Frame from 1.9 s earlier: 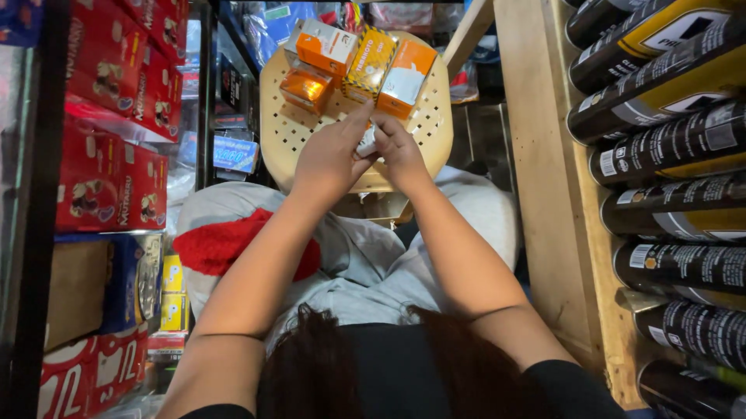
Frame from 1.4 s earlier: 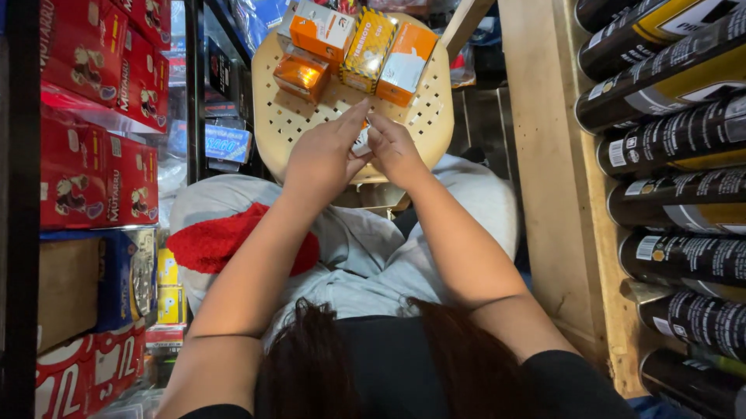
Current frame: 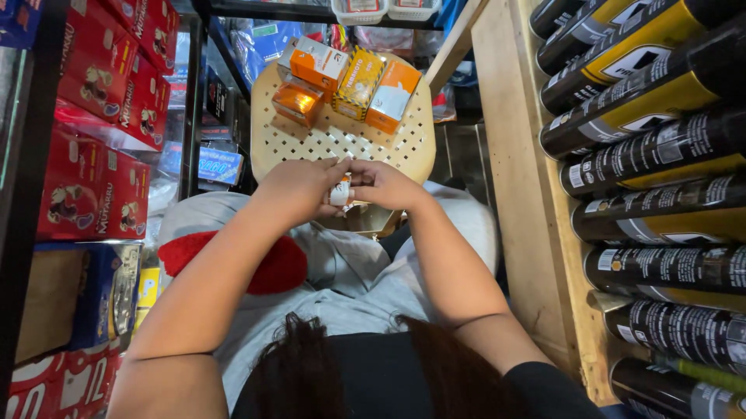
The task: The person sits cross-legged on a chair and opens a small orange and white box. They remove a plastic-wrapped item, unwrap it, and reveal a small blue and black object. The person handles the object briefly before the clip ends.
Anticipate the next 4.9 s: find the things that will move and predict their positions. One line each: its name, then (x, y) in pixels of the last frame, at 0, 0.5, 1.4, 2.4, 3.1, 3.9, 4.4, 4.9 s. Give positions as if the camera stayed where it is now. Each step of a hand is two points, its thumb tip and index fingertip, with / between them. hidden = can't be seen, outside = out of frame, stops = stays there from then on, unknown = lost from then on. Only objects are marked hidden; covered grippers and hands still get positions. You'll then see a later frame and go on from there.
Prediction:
small orange and white box: (340, 191) (338, 190) (335, 194) (336, 183) (336, 180) (343, 167) (349, 153) (343, 163)
left hand: (335, 215)/(347, 162) (340, 211)/(347, 165) (338, 218)/(343, 164) (343, 201)/(332, 160) (334, 197)/(324, 165) (346, 187)/(331, 161) (355, 166)/(339, 133) (358, 174)/(343, 129)
right hand: (349, 194)/(336, 175) (347, 192)/(333, 174) (344, 194)/(329, 176) (343, 181)/(332, 168) (348, 174)/(337, 170) (357, 169)/(338, 157) (351, 167)/(341, 147) (358, 162)/(345, 145)

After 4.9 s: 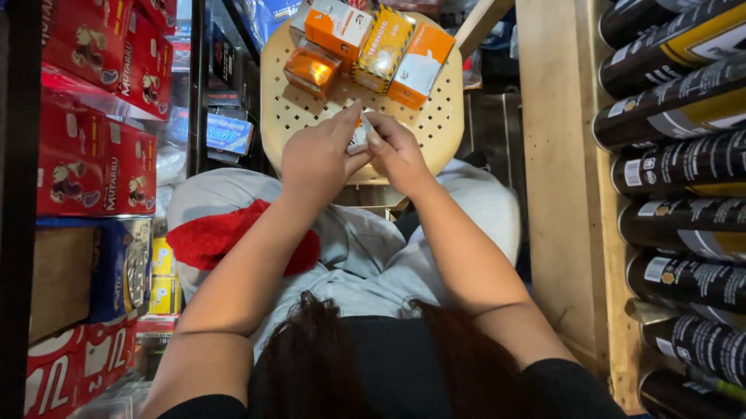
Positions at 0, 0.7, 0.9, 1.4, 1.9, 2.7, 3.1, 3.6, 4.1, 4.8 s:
left hand: (374, 149)/(359, 99) (373, 157)/(365, 112) (380, 157)/(362, 114) (370, 158)/(356, 109) (375, 163)/(367, 112) (376, 167)/(370, 104) (372, 159)/(360, 107) (374, 157)/(363, 111) (367, 163)/(358, 116) (379, 159)/(369, 117)
right hand: (374, 136)/(360, 116) (364, 134)/(350, 125) (369, 131)/(356, 126) (372, 133)/(355, 129) (372, 138)/(360, 133) (364, 142)/(362, 138) (372, 133)/(360, 140) (369, 133)/(365, 149) (371, 134)/(364, 150) (377, 132)/(359, 128)

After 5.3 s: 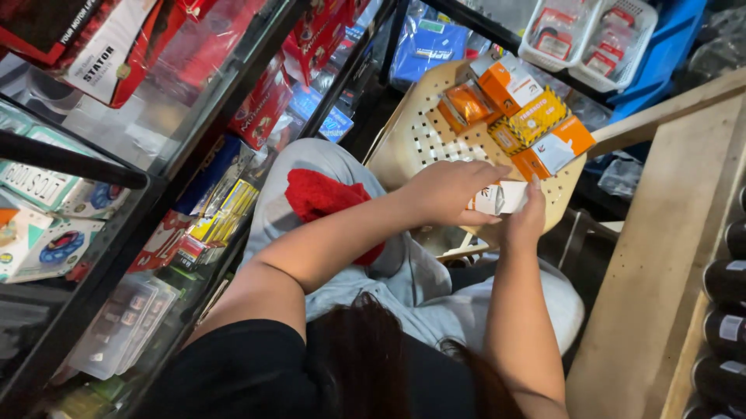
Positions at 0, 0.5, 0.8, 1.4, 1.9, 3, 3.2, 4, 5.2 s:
small orange and white box: (495, 198) (466, 199) (471, 194) (492, 190) (481, 184) (477, 183) (473, 180) (481, 183) (473, 173)
left hand: (495, 219)/(504, 172) (462, 213)/(470, 166) (467, 211)/(475, 163) (489, 212)/(507, 156) (487, 209)/(474, 179) (474, 208)/(472, 174) (473, 206)/(466, 175) (482, 205)/(483, 158) (464, 158)/(460, 153)
right hand: (530, 173)/(518, 168) (476, 190)/(466, 196) (488, 181)/(474, 197) (515, 176)/(508, 175) (488, 184)/(496, 169) (487, 189)/(491, 189) (497, 184)/(503, 182) (498, 189)/(513, 187) (464, 194)/(493, 191)

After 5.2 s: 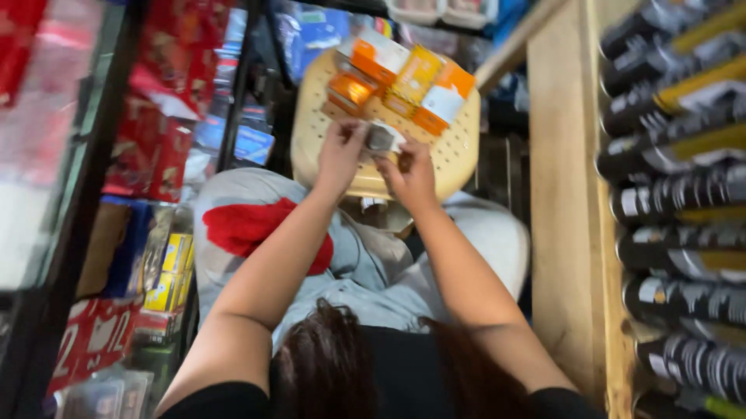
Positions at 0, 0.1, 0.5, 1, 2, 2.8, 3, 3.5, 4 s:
small orange and white box: (380, 140) (380, 140) (384, 136) (392, 142) (394, 140) (396, 127) (389, 142) (410, 133) (410, 133)
clear plastic bag: hidden hidden hidden hidden (362, 131) (326, 119) (331, 120) (367, 135) (376, 143)
blue lock cylinder with black keys: hidden hidden hidden hidden (365, 134) (322, 120) (329, 121) (362, 140) (373, 140)
left hand: (366, 129)/(362, 126) (363, 129)/(359, 124) (365, 131)/(370, 134) (380, 146)/(372, 133) (348, 136)/(346, 123) (316, 115)/(312, 95) (322, 117)/(316, 99) (358, 119)/(348, 116) (382, 139)/(370, 123)
right hand: (378, 163)/(403, 150) (378, 159)/(402, 146) (382, 154)/(406, 142) (381, 157)/(404, 143) (391, 159)/(400, 126) (398, 145)/(408, 118) (395, 139)/(398, 129) (406, 154)/(396, 146) (403, 150)/(404, 149)

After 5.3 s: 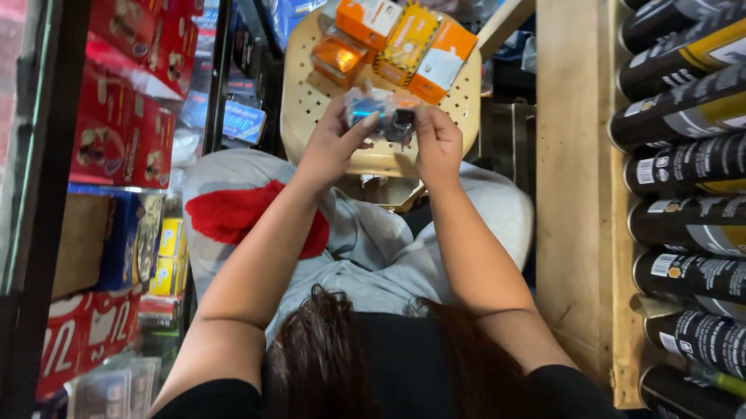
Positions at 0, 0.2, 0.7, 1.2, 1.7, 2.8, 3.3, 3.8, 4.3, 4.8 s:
clear plastic bag: (379, 115) (379, 117) (373, 102) (380, 119) (393, 121) (351, 79) (365, 103) (368, 88) (366, 101) (368, 97)
blue lock cylinder with black keys: (373, 113) (371, 114) (365, 100) (375, 114) (391, 118) (437, 83) (430, 87) (421, 101) (412, 106) (407, 103)
left hand: (372, 118)/(362, 96) (371, 111)/(368, 98) (372, 111)/(355, 82) (375, 122)/(371, 87) (389, 144)/(385, 98) (337, 111)/(336, 82) (356, 129)/(358, 95) (346, 97)/(345, 81) (355, 128)/(362, 100) (360, 119)/(364, 106)
right hand: (424, 112)/(409, 119) (420, 115)/(419, 108) (385, 139)/(391, 133) (396, 134)/(396, 122) (416, 118)/(418, 112) (463, 97)/(460, 98) (459, 100)/(458, 99) (456, 97)/(451, 97) (447, 99)/(438, 100) (441, 98)/(432, 99)

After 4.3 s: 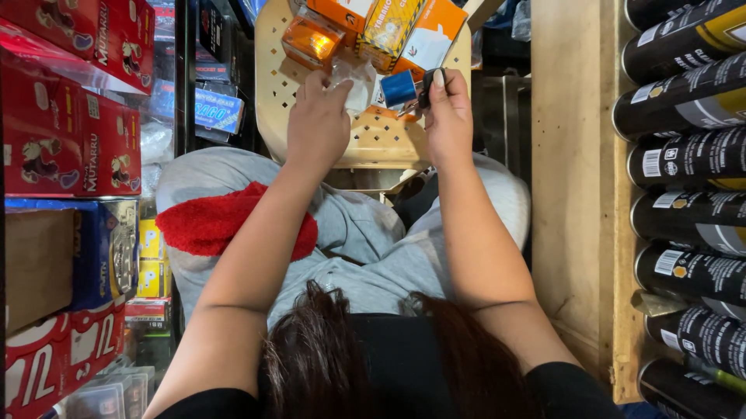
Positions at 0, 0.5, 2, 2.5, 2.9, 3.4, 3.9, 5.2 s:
clear plastic bag: (351, 84) (352, 80) (356, 62) stops
blue lock cylinder with black keys: (401, 88) (395, 85) (374, 89) (386, 85) (380, 85) (383, 106) (383, 106) (376, 106)
left hand: (341, 114)/(347, 82) (345, 105)/(348, 90) (369, 87)/(372, 94) (380, 107)/(373, 68) (370, 100)/(369, 77) (361, 98)/(373, 106) (369, 104)/(377, 101) (369, 125)/(375, 88)
right hand: (439, 79)/(429, 80) (432, 78)/(422, 79) (409, 87)/(405, 83) (426, 74)/(421, 78) (419, 78)/(415, 76) (423, 98)/(409, 108) (420, 99)/(409, 92) (410, 98)/(405, 87)

